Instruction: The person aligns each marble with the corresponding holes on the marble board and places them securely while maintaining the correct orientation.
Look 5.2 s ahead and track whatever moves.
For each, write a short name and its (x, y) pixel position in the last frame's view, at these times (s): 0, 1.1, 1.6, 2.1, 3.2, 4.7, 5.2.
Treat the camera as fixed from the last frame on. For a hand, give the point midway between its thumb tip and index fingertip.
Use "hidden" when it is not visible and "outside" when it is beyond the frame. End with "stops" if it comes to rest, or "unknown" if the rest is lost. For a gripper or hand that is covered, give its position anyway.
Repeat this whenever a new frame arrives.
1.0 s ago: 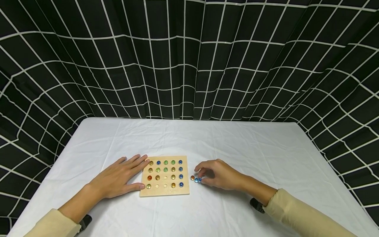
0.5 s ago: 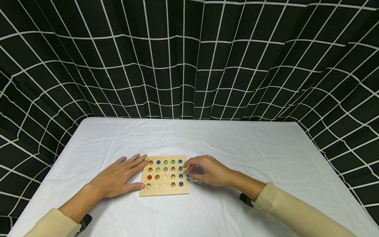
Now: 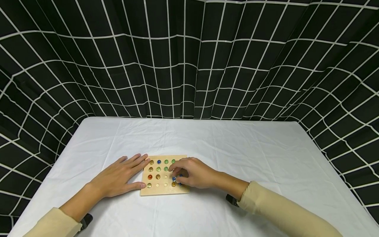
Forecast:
blue glass marble: (174, 179) (166, 184) stops
light blue glass marble: (197, 180) (197, 180) (197, 180) (197, 180) (196, 176) (170, 175) (166, 176)
right hand: (176, 176) (168, 179) (188, 172) (198, 174) (198, 174) (171, 173) (167, 174)

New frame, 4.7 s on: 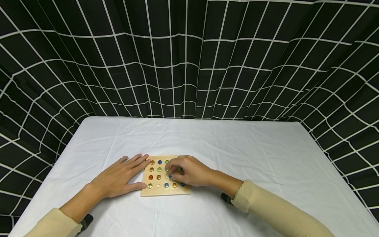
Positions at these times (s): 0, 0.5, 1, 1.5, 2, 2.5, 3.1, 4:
amber glass marble: hidden hidden hidden hidden hidden (194, 177) (193, 175) (180, 176)
right hand: (172, 174) (168, 174) (167, 174) (173, 171) (187, 173) (195, 176) (195, 175) (181, 177)

